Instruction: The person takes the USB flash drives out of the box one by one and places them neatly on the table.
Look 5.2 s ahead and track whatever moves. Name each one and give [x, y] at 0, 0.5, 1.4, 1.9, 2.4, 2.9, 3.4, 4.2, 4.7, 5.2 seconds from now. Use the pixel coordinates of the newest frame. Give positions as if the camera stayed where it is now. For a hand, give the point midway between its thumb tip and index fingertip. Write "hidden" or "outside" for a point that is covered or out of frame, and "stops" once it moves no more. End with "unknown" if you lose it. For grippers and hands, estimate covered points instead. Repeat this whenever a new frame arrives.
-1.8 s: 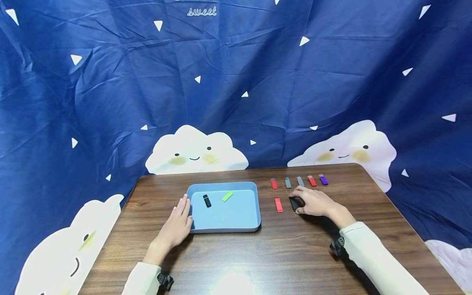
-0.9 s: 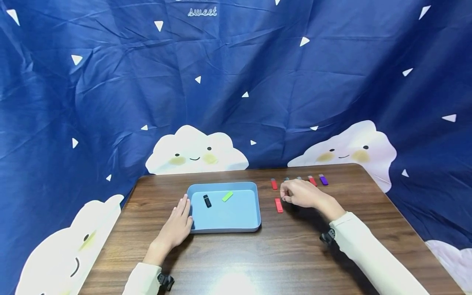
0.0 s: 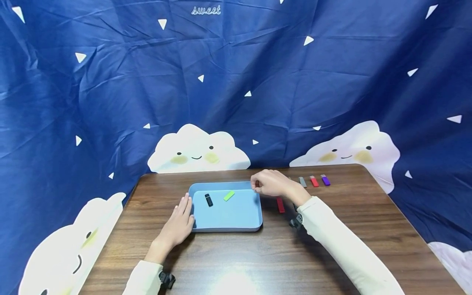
right hand: [261, 190] [248, 190] [228, 190] [220, 190] [214, 192] [211, 198] [214, 200] [215, 201] stops

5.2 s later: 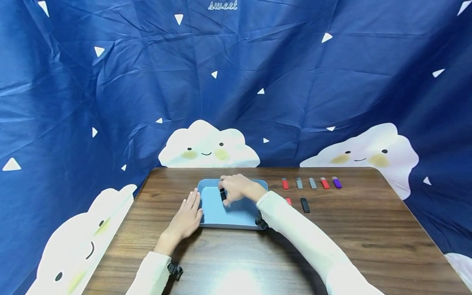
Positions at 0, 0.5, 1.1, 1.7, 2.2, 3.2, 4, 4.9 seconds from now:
black USB flash drive: [223, 194] [230, 192] [241, 191] [252, 190] [262, 191] [286, 191] [302, 195] [314, 198]
right hand: [227, 197] [234, 194] [244, 193] [254, 192] [265, 192] [289, 192] [306, 196] [318, 199]

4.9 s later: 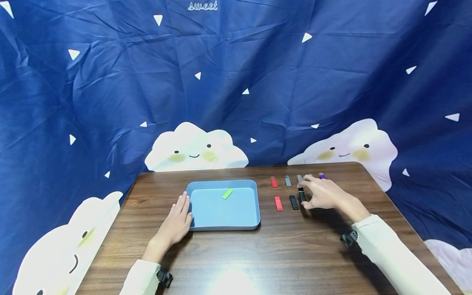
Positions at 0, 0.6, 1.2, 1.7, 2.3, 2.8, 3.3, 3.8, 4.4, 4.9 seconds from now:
right hand: [305, 196] [310, 197] [311, 198] [310, 200] [312, 201] [313, 199] [312, 196] [295, 189] [271, 185] [258, 182]

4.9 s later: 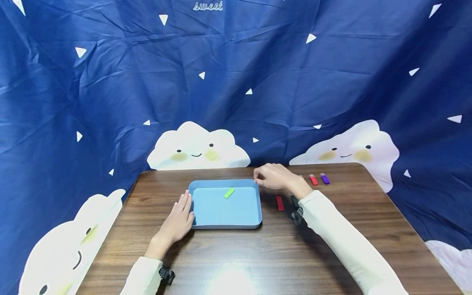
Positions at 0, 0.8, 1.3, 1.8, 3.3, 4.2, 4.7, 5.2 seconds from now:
right hand: [261, 182] [246, 183] [237, 185] [236, 190] [237, 196] [237, 197] [237, 196] [240, 192]

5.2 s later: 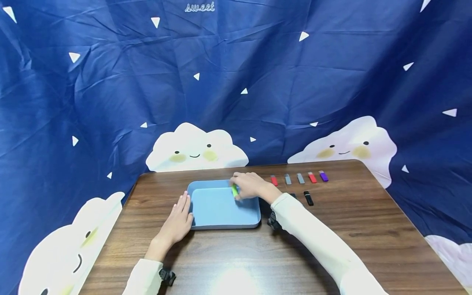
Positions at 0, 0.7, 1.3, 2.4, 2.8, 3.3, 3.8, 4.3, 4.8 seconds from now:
green USB flash drive: [235, 190] [250, 189] [266, 189] [287, 187] [294, 189] [302, 190] [309, 191] [315, 192] [317, 193]
right hand: [238, 192] [252, 189] [269, 189] [290, 187] [297, 188] [306, 189] [312, 190] [317, 192] [320, 192]

